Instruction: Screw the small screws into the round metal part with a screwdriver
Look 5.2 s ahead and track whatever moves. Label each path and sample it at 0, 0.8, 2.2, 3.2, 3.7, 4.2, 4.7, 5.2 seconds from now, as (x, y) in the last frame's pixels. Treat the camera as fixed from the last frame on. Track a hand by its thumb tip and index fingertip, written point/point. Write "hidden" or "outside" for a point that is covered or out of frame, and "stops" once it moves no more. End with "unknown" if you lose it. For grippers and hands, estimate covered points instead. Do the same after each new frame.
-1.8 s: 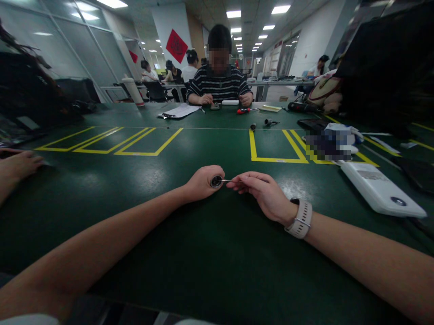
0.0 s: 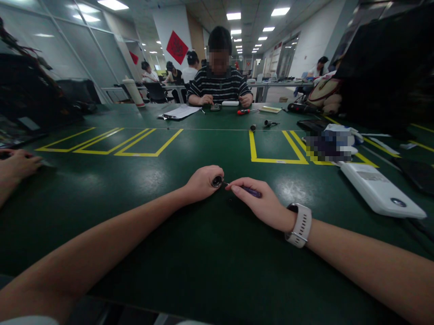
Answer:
round metal part: (218, 181) (217, 183) (217, 181) (198, 165) (206, 179) (217, 188) (227, 200) (228, 200)
purple-handled screwdriver: (247, 190) (251, 184) (255, 184) (235, 236) (266, 217) (267, 220) (283, 263) (274, 221)
small ring-shaped screw: hidden hidden hidden hidden (231, 239) (232, 238) (232, 222) (233, 219)
left hand: (222, 182)/(220, 183) (220, 183)/(221, 185) (220, 180)/(219, 183) (220, 161)/(210, 171) (227, 181)/(222, 176) (219, 192)/(222, 179) (228, 206)/(233, 191) (231, 205)/(235, 190)
right hand: (234, 189)/(227, 189) (237, 182)/(230, 186) (240, 179)/(240, 187) (228, 239)/(215, 241) (247, 218)/(239, 219) (247, 216)/(248, 240) (256, 248)/(249, 256) (253, 214)/(252, 226)

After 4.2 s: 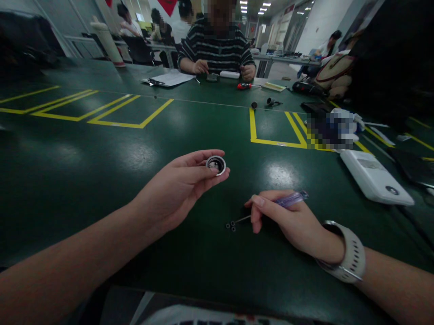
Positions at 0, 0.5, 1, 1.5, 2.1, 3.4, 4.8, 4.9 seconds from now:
round metal part: (216, 165) (228, 180) (228, 180) (229, 183) (232, 184) (237, 194) (235, 190) (235, 190)
purple-handled screwdriver: (277, 204) (297, 255) (282, 206) (291, 203) (288, 257) (283, 260) (280, 249) (279, 252)
small ring-shaped screw: (233, 223) (232, 205) (234, 202) (249, 217) hidden hidden hidden hidden
left hand: (218, 170)/(223, 154) (229, 187)/(235, 169) (233, 185)/(237, 168) (232, 189)/(238, 173) (236, 192)/(241, 175) (248, 193)/(250, 186) (244, 188)/(248, 180) (243, 187)/(247, 180)
right hand: (252, 199)/(251, 226) (262, 236)/(254, 244) (258, 197)/(255, 210) (264, 204)/(267, 221) (263, 235)/(263, 248) (260, 234)/(255, 245) (256, 231)/(246, 230) (256, 229)/(247, 231)

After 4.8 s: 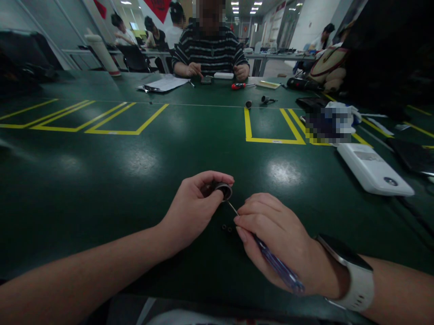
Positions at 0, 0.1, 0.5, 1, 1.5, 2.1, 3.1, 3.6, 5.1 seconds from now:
round metal part: (223, 192) (223, 192) (225, 193) (224, 194) (225, 195) (220, 182) (220, 176) (228, 188) (214, 166)
purple-handled screwdriver: (266, 251) (266, 253) (264, 248) (267, 245) (265, 248) (288, 204) (275, 245) (276, 247) (281, 236)
small ring-shaped screw: (224, 227) (224, 227) (224, 227) (224, 227) (224, 227) (224, 227) (224, 227) (224, 227) (234, 224)
left hand: (232, 189)/(236, 181) (231, 189)/(235, 181) (230, 191)/(236, 183) (231, 194)/(236, 184) (232, 195)/(237, 185) (228, 188)/(224, 169) (225, 179)/(225, 164) (233, 191)/(236, 177) (215, 170)/(216, 157)
right hand: (243, 233)/(233, 233) (243, 231)/(234, 233) (243, 227)/(237, 232) (247, 228)/(237, 230) (245, 227)/(237, 230) (260, 195)/(246, 202) (253, 229)/(244, 234) (252, 224)/(237, 222) (252, 226)/(250, 248)

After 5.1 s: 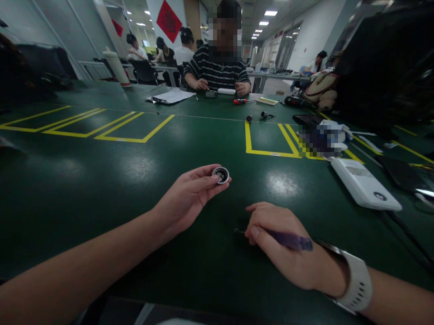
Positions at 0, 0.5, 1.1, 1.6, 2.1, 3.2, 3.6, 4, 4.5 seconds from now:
round metal part: (220, 175) (230, 191) (233, 197) (230, 200) (225, 194) (210, 164) stops
purple-handled screwdriver: (278, 238) (277, 246) (267, 240) (267, 247) (273, 241) (244, 174) (244, 171) (242, 168) (238, 167)
left hand: (221, 179)/(222, 167) (234, 193)/(233, 179) (236, 197)/(240, 186) (234, 197)/(240, 191) (231, 189)/(236, 184) (219, 167)/(213, 166) (219, 166)/(214, 168) stops
right hand: (253, 229)/(251, 249) (256, 228)/(243, 222) (250, 223)/(239, 225) (248, 229)/(233, 224) (254, 228)/(238, 222) (230, 172)/(221, 169) (233, 168)/(223, 169) (237, 165)/(226, 166) (238, 162)/(228, 164)

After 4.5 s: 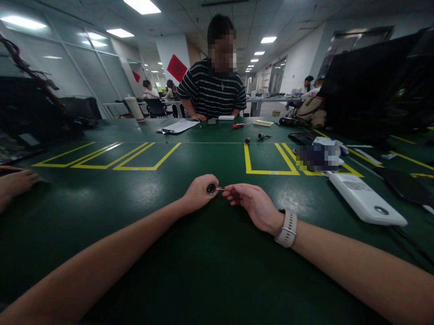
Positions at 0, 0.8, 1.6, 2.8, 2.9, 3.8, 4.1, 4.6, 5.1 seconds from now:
purple-handled screwdriver: (235, 191) (235, 193) (234, 197) (237, 198) (235, 198) (234, 200) (237, 200) (235, 199) (233, 198)
right hand: (234, 188)/(226, 189) (234, 188)/(227, 191) (232, 193)/(224, 195) (236, 190)/(230, 196) (236, 191)/(230, 196) (223, 201)/(215, 201) (228, 197)/(220, 198) (229, 195)/(221, 199) (230, 194)/(223, 195)

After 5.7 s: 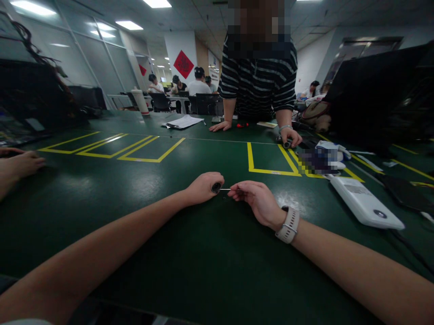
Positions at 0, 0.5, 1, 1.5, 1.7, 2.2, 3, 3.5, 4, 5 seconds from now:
purple-handled screwdriver: (239, 190) (242, 190) (244, 193) (240, 188) (241, 189) (240, 189) (240, 190) (244, 190) (252, 183) (212, 196)
left hand: (219, 188)/(221, 190) (220, 188)/(220, 188) (220, 188)/(220, 189) (219, 188)/(220, 190) (219, 188)/(220, 190) (219, 188)/(220, 192) (218, 189)/(220, 191) (218, 189)/(219, 189) (228, 191)/(219, 184) (201, 155)/(205, 162)
right hand: (239, 185)/(232, 189) (234, 187)/(228, 189) (234, 190)/(228, 197) (238, 183)/(231, 187) (238, 184)/(230, 188) (238, 183)/(232, 188) (241, 183)/(236, 189) (243, 185)/(239, 192) (241, 180)/(241, 183) (200, 212)/(202, 194)

